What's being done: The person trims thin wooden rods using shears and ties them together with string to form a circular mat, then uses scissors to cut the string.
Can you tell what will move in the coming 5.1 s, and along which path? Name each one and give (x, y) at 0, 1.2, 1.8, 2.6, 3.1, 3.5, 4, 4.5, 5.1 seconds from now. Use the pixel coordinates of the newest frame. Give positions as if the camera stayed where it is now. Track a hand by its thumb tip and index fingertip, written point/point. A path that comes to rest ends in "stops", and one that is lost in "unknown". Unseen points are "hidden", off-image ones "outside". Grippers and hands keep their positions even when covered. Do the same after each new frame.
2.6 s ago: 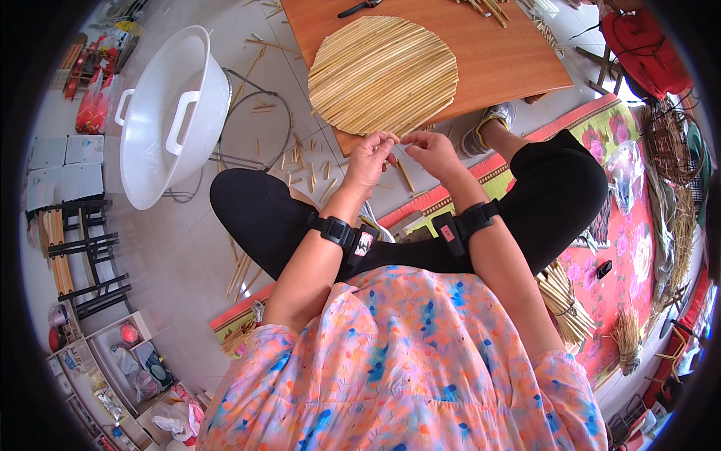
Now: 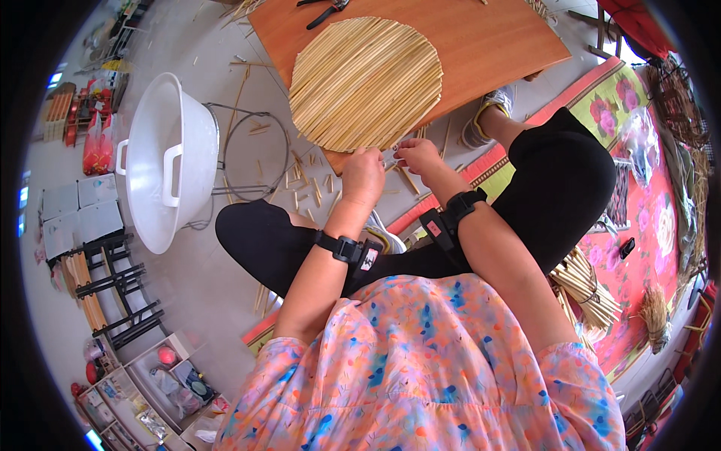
left hand: (380, 160)/(380, 159) (384, 155)/(383, 155) (388, 156)/(385, 149) (386, 159)/(384, 149) (381, 165)/(379, 156) (373, 170)/(375, 163) (375, 185)/(378, 180) (388, 187)/(387, 183) (389, 188)/(390, 184)

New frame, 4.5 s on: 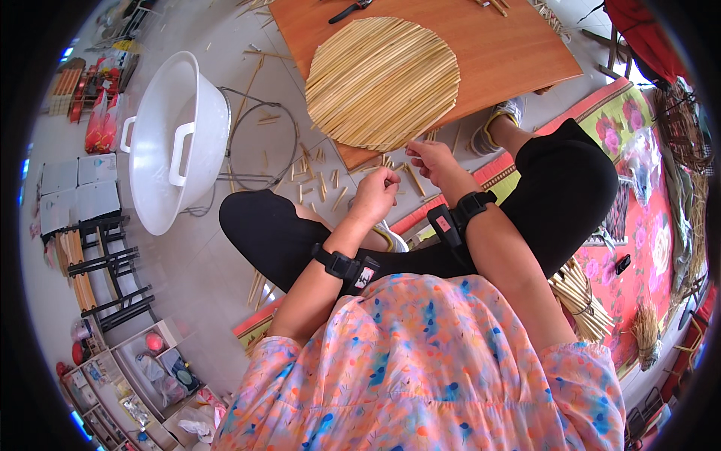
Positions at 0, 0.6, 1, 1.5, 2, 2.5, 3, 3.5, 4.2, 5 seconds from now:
thin white string: (402, 152) (403, 151) (400, 152) (399, 151) (404, 148) (409, 147) (407, 147) (398, 146) (397, 158) (438, 145)
left hand: (397, 185)/(396, 182) (397, 187)/(398, 183) (392, 176)/(392, 172) (381, 162)/(386, 156) (397, 137)/(397, 136) (405, 137)/(408, 134) (409, 133)/(410, 132) (382, 142)/(379, 134) (410, 183)/(411, 174) (261, 262)/(262, 264)
right hand: (407, 143)/(409, 148) (407, 142)/(409, 147) (408, 144)/(410, 147) (406, 147)/(409, 150) (406, 147)/(409, 149) (405, 151)/(407, 152) (404, 150)/(405, 151) (410, 148)/(410, 148) (410, 157)/(399, 162) (446, 154)/(452, 157)

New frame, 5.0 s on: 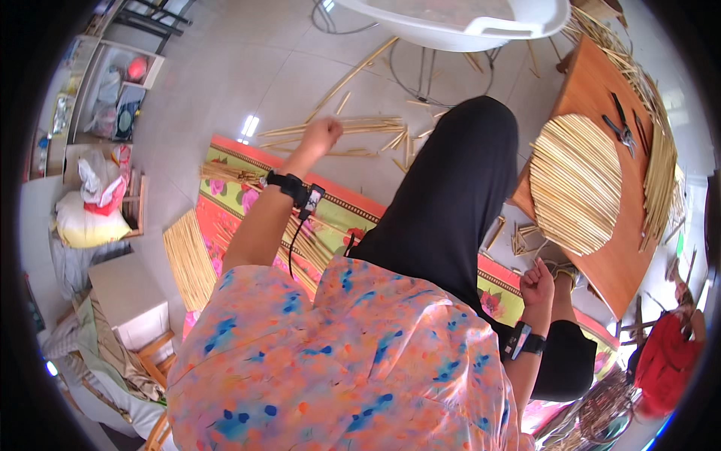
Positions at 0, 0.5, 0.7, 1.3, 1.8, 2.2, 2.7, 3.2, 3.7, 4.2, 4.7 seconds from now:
round mat of thin wooden rods: (576, 184) (576, 184) (576, 184) (576, 184) (572, 181) (581, 184) (593, 189) stops
thin white string: (542, 249) (540, 250) (542, 248) (531, 241) (534, 239) (526, 232) (532, 227) (531, 231) (529, 235) (517, 233) (508, 207)
left hand: (340, 131)/(336, 132) (358, 171)/(358, 161) (373, 108)/(374, 92) (580, 206)/(593, 174) (580, 203)/(595, 178) unknown
right hand: (537, 258)/(539, 265) (534, 261)/(535, 272) (535, 258)/(534, 263) (524, 250)/(519, 247) (529, 251)/(526, 244) (530, 250)/(525, 243) (535, 245)/(529, 241) (529, 244)/(524, 243) (522, 247)/(518, 248) (522, 244)/(517, 244) (526, 231)/(517, 232)

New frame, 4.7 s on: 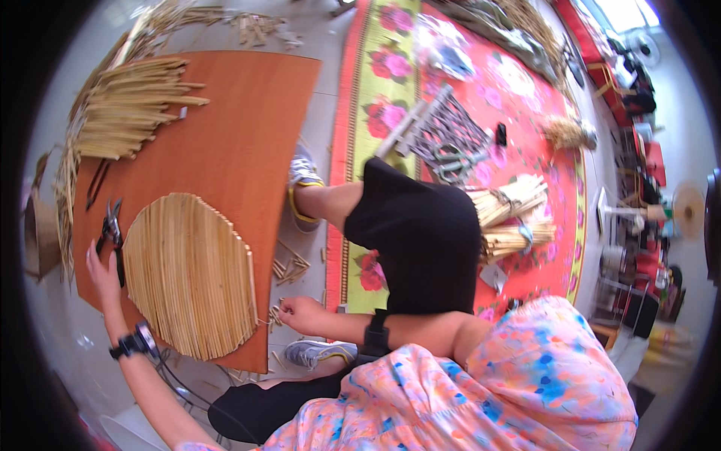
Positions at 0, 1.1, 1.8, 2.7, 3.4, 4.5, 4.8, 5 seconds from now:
green-handled scissors: (457, 163) (457, 163) (457, 163) (455, 159) (483, 135) (299, 424) (271, 417) (263, 405)
thin white string: (268, 321) (264, 298) (252, 314) hidden (267, 323) stops
left hand: (108, 254)/(92, 240) (254, 349)/(239, 340) (384, 243)/(379, 199) (244, 422)/(209, 405) (258, 435)/(236, 429) (332, 420)/(323, 409) (319, 427)/(295, 406) (309, 415)/(288, 400)
right hand: (278, 314)/(284, 315) (279, 296)/(281, 297) (268, 321)/(270, 311) (445, 143)/(447, 123) (471, 135)/(488, 110) (331, 416)/(310, 438) (284, 291)/(279, 267) (271, 297)/(264, 279)

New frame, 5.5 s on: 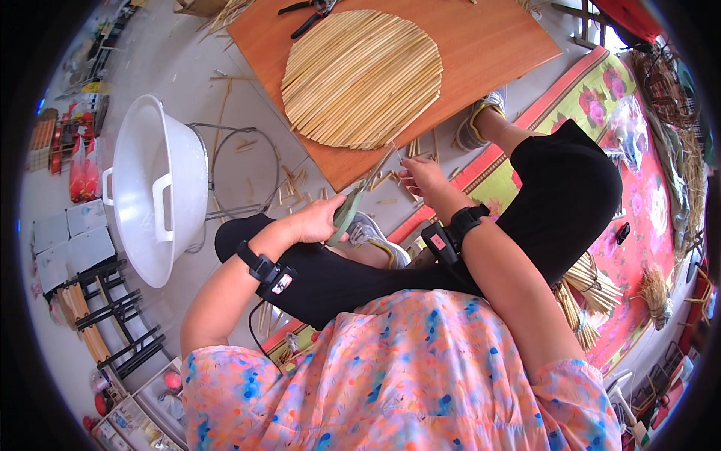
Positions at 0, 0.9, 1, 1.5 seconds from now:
green-handled scissors: (359, 195) (385, 186) (384, 186) (388, 181)
left hand: (345, 236)/(350, 207) (368, 225)/(371, 200) (369, 225)/(371, 200) (371, 220)/(374, 192)

